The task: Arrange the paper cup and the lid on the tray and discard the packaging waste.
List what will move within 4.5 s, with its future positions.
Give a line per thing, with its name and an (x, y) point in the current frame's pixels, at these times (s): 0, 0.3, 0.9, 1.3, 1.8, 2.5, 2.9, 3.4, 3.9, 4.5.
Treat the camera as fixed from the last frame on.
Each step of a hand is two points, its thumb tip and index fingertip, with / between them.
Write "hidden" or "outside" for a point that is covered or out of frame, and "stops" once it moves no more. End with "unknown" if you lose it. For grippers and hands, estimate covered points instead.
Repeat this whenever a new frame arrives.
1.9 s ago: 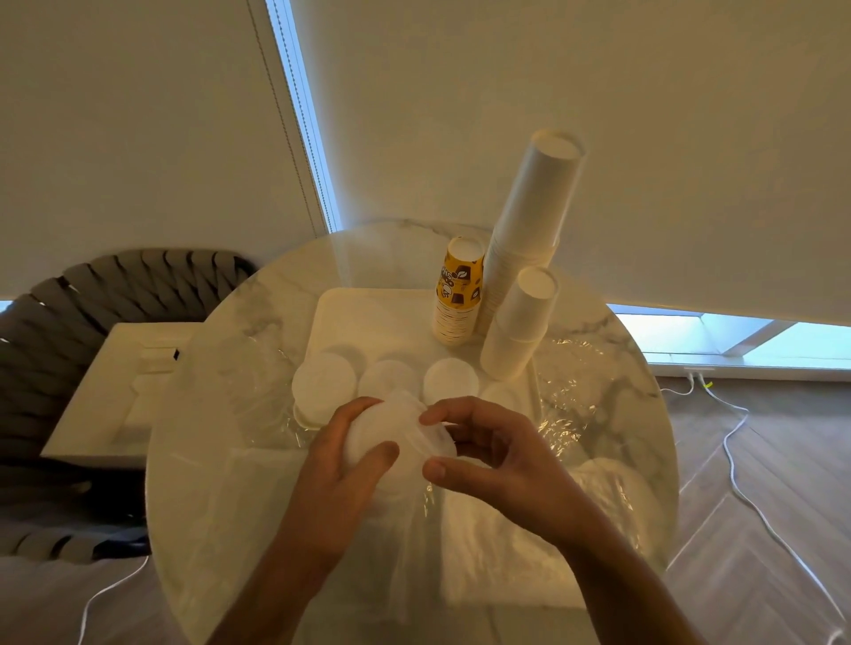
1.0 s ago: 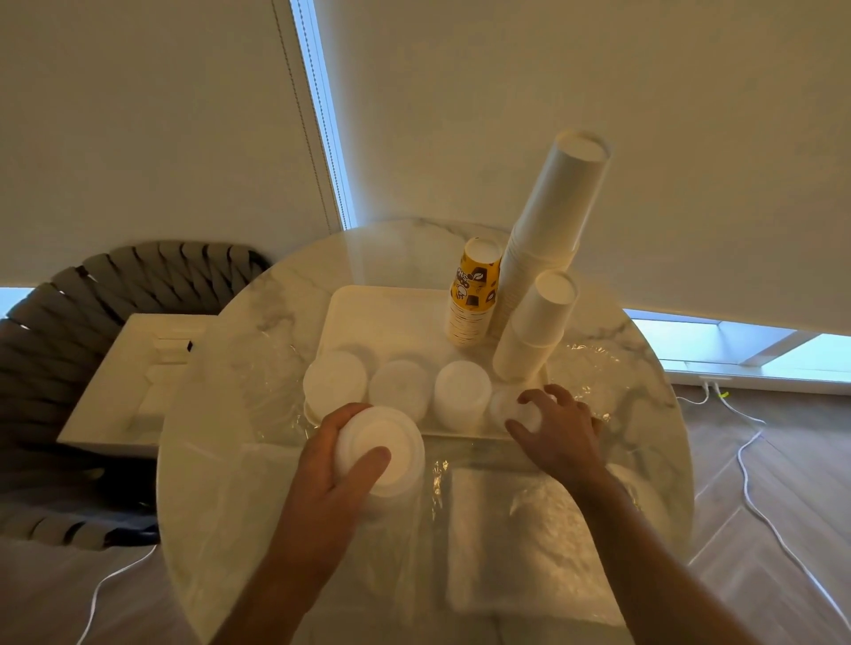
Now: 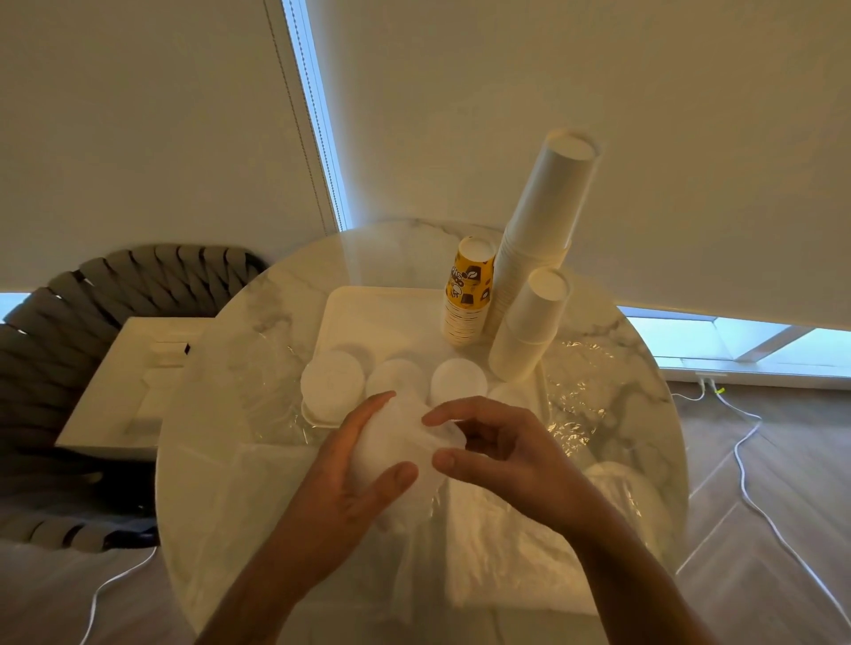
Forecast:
clear plastic lid sleeve: (395, 465) (394, 458) (387, 454) (388, 453) (395, 448) (398, 451) (383, 453) (378, 450) (391, 446) (400, 452)
white plastic lid: (428, 439) (476, 385) (511, 407) (512, 405) (513, 401) hidden hidden hidden hidden hidden
white plastic lid: hidden hidden hidden hidden (416, 432) (458, 395) (513, 403) (509, 406) (513, 398) hidden
left hand: (416, 457)/(384, 389) (410, 451)/(380, 388) (396, 462)/(375, 389) (396, 465)/(374, 389) (423, 470)/(376, 386) (423, 481)/(383, 388) (406, 483)/(365, 392) (401, 481)/(361, 392) (423, 470)/(378, 386) (437, 491)/(387, 392)
right hand: (433, 456)/(426, 418) (484, 407)/(486, 375) (504, 428)/(510, 397) (504, 417)/(514, 386) (404, 461)/(418, 404) (454, 406)/(456, 374) (497, 414)/(516, 385) (497, 424)/(512, 392) (404, 442)/(412, 398) (441, 422)/(455, 381)

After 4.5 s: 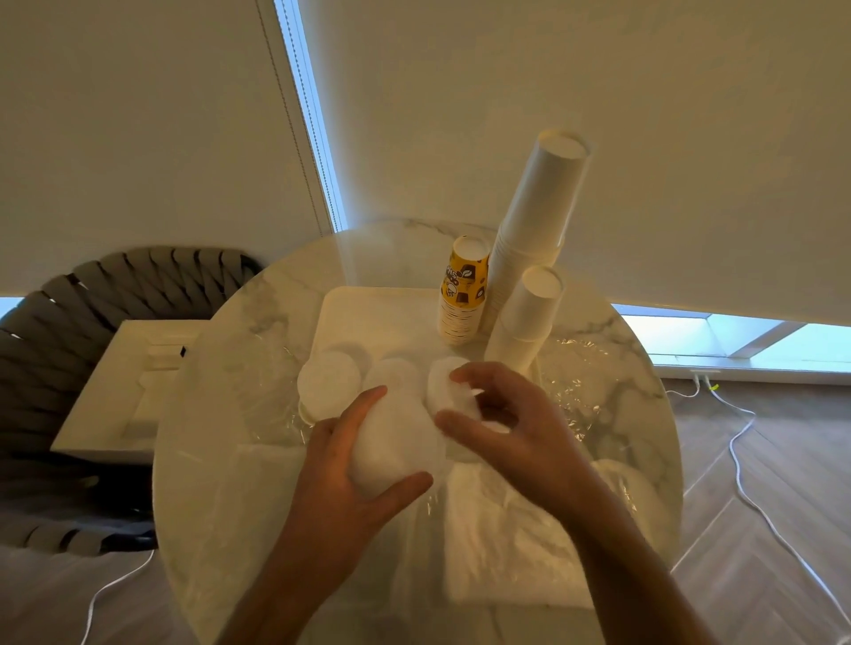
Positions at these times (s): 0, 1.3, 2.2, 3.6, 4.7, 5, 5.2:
white plastic lid: hidden hidden hidden (404, 427) (509, 396) stops
left hand: (434, 486)/(383, 389) (432, 488)/(381, 392) (411, 488)/(366, 390) (430, 483)/(384, 389) (418, 493)/(375, 392) stops
right hand: (437, 418)/(451, 377) (425, 414)/(431, 389) (498, 404)/(517, 370) (378, 473)/(394, 418) (495, 411)/(512, 382) (491, 419)/(507, 383) (492, 427)/(504, 384)

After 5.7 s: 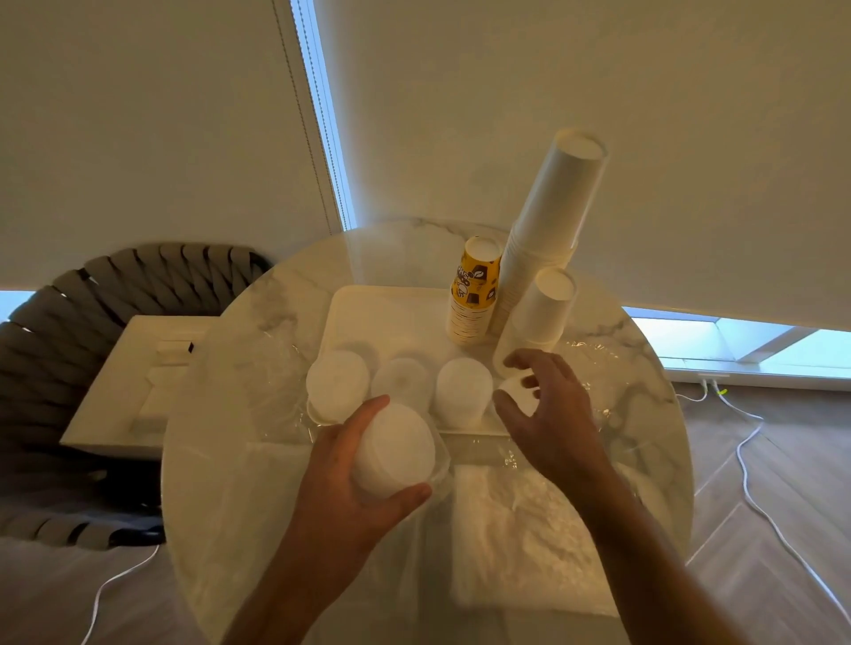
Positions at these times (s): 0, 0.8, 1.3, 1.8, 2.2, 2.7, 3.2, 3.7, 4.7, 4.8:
clear plastic lid sleeve: (399, 455) (402, 454) (405, 460) (405, 463) (410, 458) (416, 452) (413, 449) (411, 451) (413, 445) (415, 444)
white plastic lid: hidden (424, 436) (521, 396) (518, 401) hidden hidden hidden hidden hidden hidden
white plastic lid: hidden hidden hidden hidden hidden (424, 444) (438, 421) (521, 397) (520, 399) hidden
left hand: (430, 503)/(391, 402) (447, 504)/(395, 402) (439, 515)/(397, 411) (437, 516)/(398, 411) (444, 501)/(400, 404) (449, 512)/(408, 396) (451, 491)/(399, 387) (445, 497)/(400, 399) (439, 487)/(402, 393) (439, 487)/(404, 394)
right hand: (493, 394)/(505, 362) (412, 473)/(430, 403) (506, 412)/(527, 379) (502, 421)/(522, 381) (448, 406)/(451, 393) (393, 488)/(411, 409) (424, 442)/(437, 382) (507, 415)/(528, 381) (497, 389)/(501, 371) (490, 384)/(489, 374)

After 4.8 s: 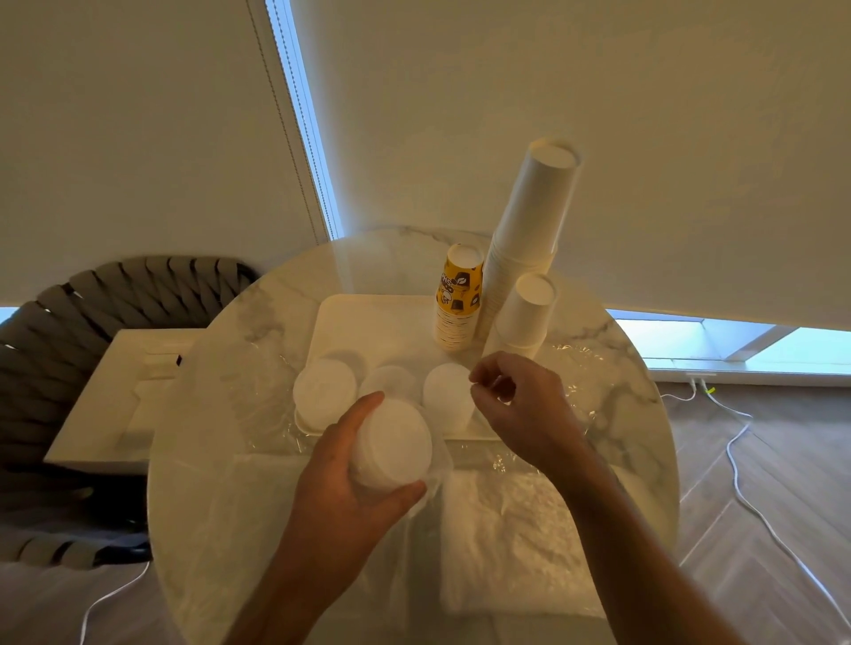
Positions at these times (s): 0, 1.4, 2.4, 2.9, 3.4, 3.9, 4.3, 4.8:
white plastic lid: hidden hidden hidden hidden (405, 449) (513, 391) (503, 401) (502, 402)
left hand: (422, 493)/(385, 401) (421, 502)/(376, 404) (417, 504)/(373, 406) (433, 493)/(385, 404) (444, 494)/(386, 396) (427, 504)/(382, 407) (427, 504)/(380, 402) (424, 494)/(378, 397)
right hand: (473, 389)/(472, 379) (490, 412)/(513, 381) (493, 429)/(507, 382) (376, 480)/(386, 419) (392, 472)/(399, 417) (492, 410)/(515, 374) (489, 423)/(508, 384) (477, 396)/(487, 373)

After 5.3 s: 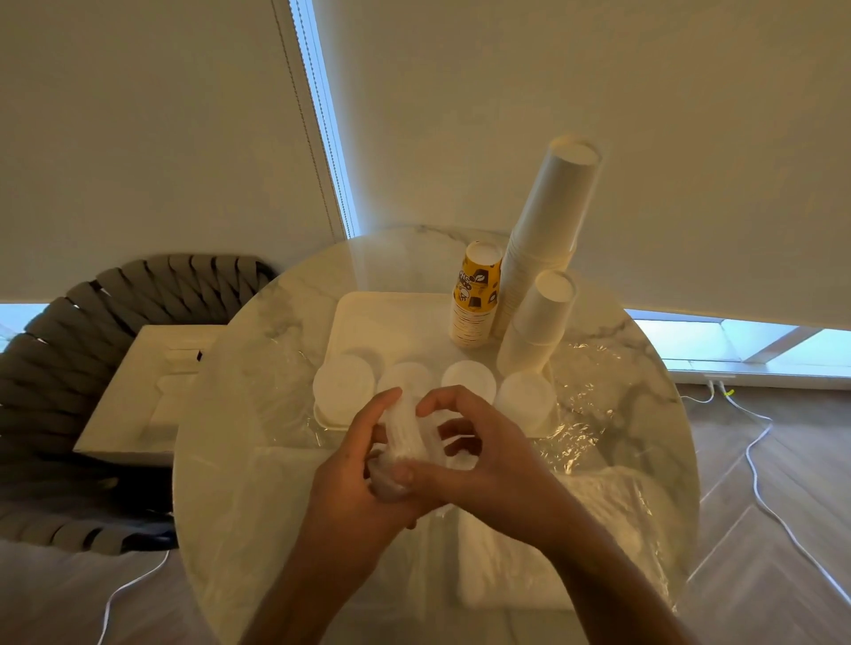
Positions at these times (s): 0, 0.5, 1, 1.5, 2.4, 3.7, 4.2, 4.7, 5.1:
white plastic lid: (420, 432) (431, 429) (517, 370) (521, 397) (531, 389) hidden hidden hidden hidden
right hand: (391, 470)/(414, 413) (424, 448)/(426, 413) (488, 386)/(511, 356) (502, 420)/(523, 381) (429, 427)/(437, 405) (506, 414)/(526, 374) (507, 416)/(524, 379) (504, 392)/(520, 376) (408, 455)/(417, 422)

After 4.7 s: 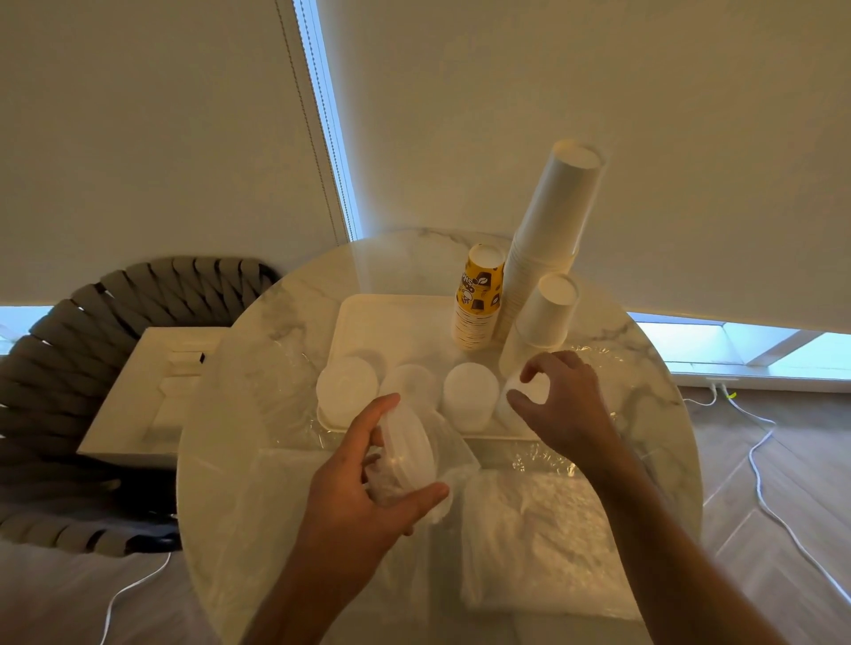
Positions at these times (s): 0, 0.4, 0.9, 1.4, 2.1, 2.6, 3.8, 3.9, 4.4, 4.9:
clear plastic lid sleeve: (418, 457) (412, 458) (412, 457) (425, 456) (424, 459) (424, 456) (427, 437) (424, 435) (442, 438) (441, 419)
white plastic lid: hidden (423, 432) (424, 429) (534, 372) (526, 396) (537, 393) hidden hidden hidden hidden
left hand: (452, 496)/(411, 402) (463, 487)/(416, 393) (463, 497)/(412, 387) (458, 505)/(411, 397) (458, 507)/(413, 401) (462, 493)/(415, 395) (458, 485)/(432, 462) (451, 467)/(438, 458) (414, 416)/(421, 447) (364, 393)/(379, 389)
right hand: (507, 394)/(523, 378) (413, 456)/(421, 423) (416, 454)/(419, 421) (510, 395)/(531, 357) (509, 417)/(530, 377) (435, 436)/(438, 423) (517, 403)/(535, 369) (516, 403)/(535, 368) (515, 415)/(528, 374) (538, 413)/(522, 383)

